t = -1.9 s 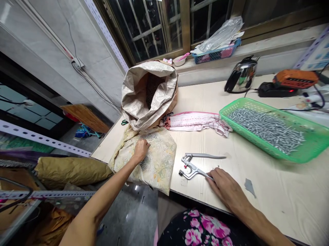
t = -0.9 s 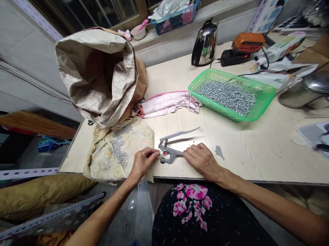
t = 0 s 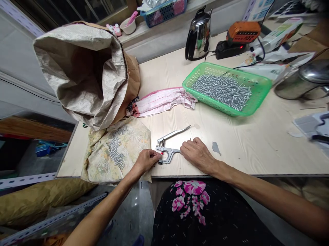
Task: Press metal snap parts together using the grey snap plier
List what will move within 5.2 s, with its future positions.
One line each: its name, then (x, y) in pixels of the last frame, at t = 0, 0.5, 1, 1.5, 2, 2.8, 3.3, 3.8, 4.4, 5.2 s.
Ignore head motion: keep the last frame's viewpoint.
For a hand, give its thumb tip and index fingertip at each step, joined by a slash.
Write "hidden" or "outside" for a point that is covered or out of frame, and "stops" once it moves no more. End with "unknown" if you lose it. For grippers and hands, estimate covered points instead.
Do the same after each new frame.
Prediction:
grey snap plier: (171, 150) (171, 149) (171, 149) (181, 147) (180, 144) (169, 156) (169, 156) (168, 151) stops
small metal snap pin: (162, 156) (162, 157) (161, 157) hidden hidden (161, 160) (160, 164) hidden hidden hidden
left hand: (162, 155)/(159, 161) (164, 156)/(159, 161) (162, 155)/(158, 161) (182, 153)/(183, 140) (181, 151)/(181, 141) (162, 158)/(156, 162) (165, 164)/(156, 170) (177, 89)/(175, 80) (117, 145)/(120, 148) (157, 155)/(159, 158)
right hand: (183, 147)/(185, 154) (181, 156)/(180, 136) (183, 152)/(180, 138) (190, 153)/(186, 143) (186, 149)/(181, 138) (184, 160)/(185, 156) (185, 155)/(184, 158) (186, 153)/(186, 157) (185, 157)/(186, 159) (186, 153)/(186, 159)

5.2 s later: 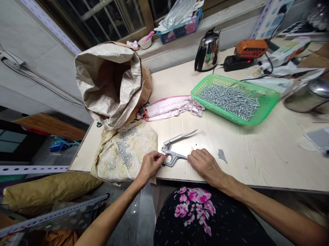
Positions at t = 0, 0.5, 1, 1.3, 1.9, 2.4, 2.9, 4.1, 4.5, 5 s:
grey snap plier: (175, 154) (176, 154) (175, 154) (175, 154) (175, 154) (174, 155) (175, 155) (187, 147) (182, 145) (175, 148)
left hand: (164, 156)/(165, 160) (165, 156)/(163, 161) (164, 156)/(163, 160) (164, 156)/(163, 160) (164, 158)/(165, 161) (165, 159)/(163, 164) (165, 159)/(163, 164) (191, 149)/(186, 150) (181, 142)/(178, 135) (169, 154)/(163, 159)
right hand: (192, 157)/(192, 163) (193, 157)/(192, 162) (193, 157)/(192, 164) (191, 157)/(190, 161) (192, 156)/(190, 162) (191, 158)/(190, 160) (188, 160)/(182, 135) (192, 147)/(192, 151) (191, 151)/(187, 136) (192, 150)/(191, 151)

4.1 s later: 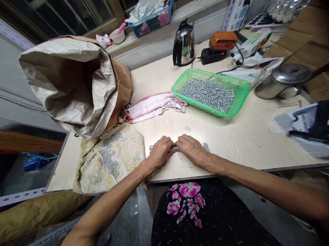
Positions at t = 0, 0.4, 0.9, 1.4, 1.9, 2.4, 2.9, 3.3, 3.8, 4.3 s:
grey snap plier: (174, 146) (168, 145) (162, 149) (162, 150) (162, 151) stops
left hand: (177, 149)/(172, 150) (166, 143)/(163, 135) (157, 156)/(151, 162) (151, 159)/(149, 165) (159, 92)/(157, 81) (116, 143)/(118, 144) (119, 139)/(121, 140) (119, 137)/(122, 137) (149, 159)/(150, 161) (154, 159)/(153, 161)
right hand: (179, 146)/(179, 149) (178, 150)/(172, 136) (178, 149)/(177, 150) (179, 146)/(179, 152) (179, 147)/(179, 152) (178, 150)/(179, 153) (177, 151)/(177, 152) (175, 151)/(174, 150) (178, 151)/(175, 154) (178, 150)/(176, 154)

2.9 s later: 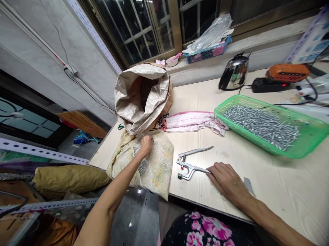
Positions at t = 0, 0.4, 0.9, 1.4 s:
left hand: (152, 140)/(152, 142) (153, 139)/(154, 140) (178, 169)/(177, 171) (182, 170)/(179, 172)

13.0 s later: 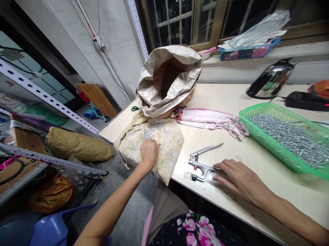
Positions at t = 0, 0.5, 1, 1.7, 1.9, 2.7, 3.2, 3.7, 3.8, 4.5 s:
grey snap plier: (206, 168) (214, 172) (215, 172) (219, 167) (218, 168) (215, 168) (214, 168) (214, 168) (216, 167) (224, 166)
left hand: (160, 145)/(157, 146) (152, 143)/(150, 144) (150, 139)/(149, 141) (207, 169)/(200, 168) (207, 169)/(200, 170) (203, 170)/(197, 174) (206, 172)/(197, 177) (206, 170)/(200, 169) (215, 173)/(213, 162) (223, 171)/(221, 163)
right hand: (216, 175)/(215, 170) (227, 174)/(225, 175) (223, 173)/(220, 171) (233, 170)/(232, 176) (234, 169)/(232, 176) (231, 169)/(228, 175) (226, 181)/(221, 150) (226, 176)/(226, 161) (225, 176)/(225, 162) (229, 174)/(229, 166)

